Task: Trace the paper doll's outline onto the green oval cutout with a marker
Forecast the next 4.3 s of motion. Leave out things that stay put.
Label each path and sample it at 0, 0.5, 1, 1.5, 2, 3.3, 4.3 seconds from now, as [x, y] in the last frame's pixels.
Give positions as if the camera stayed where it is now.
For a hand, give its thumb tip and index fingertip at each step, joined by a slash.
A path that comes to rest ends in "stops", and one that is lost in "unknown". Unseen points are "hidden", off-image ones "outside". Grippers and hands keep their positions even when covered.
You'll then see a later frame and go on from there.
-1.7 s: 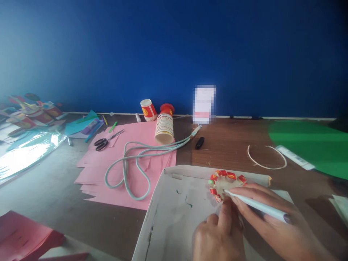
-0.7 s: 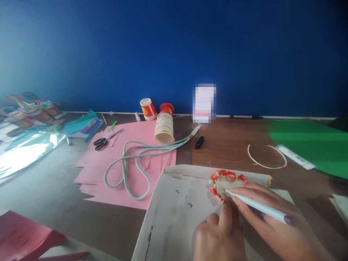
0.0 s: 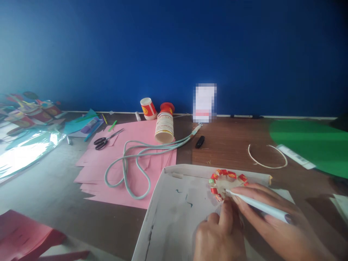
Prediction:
white marker pen: [258, 205] [258, 205] [258, 205] [259, 204] [279, 208] [266, 201] [265, 201]
right hand: [239, 198]/[232, 191] [240, 198]/[233, 193] [239, 198]/[234, 194] [238, 197]/[232, 192] [249, 196]/[240, 188] [247, 195]/[240, 192] [247, 196]/[240, 192]

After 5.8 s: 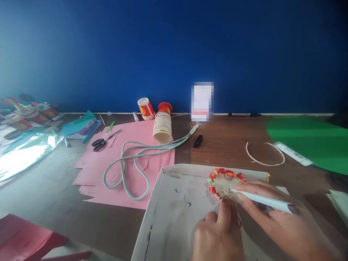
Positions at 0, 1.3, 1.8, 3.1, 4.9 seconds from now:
white marker pen: [263, 200] [262, 199] [263, 199] [274, 201] hidden
left hand: [221, 220]/[227, 204] [223, 220]/[228, 204] [221, 221]/[227, 203] [218, 223]/[228, 203] [212, 216]/[210, 184]
right hand: [243, 193]/[237, 191] [243, 191]/[237, 189] [242, 193]/[237, 189] [245, 183]/[249, 181] unknown

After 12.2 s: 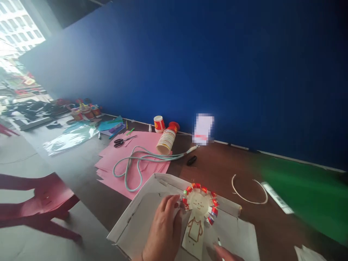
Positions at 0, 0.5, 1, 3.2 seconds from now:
white marker pen: hidden hidden outside [302, 251]
paper doll with maroon body and red-yellow curled hair: hidden outside outside [247, 247]

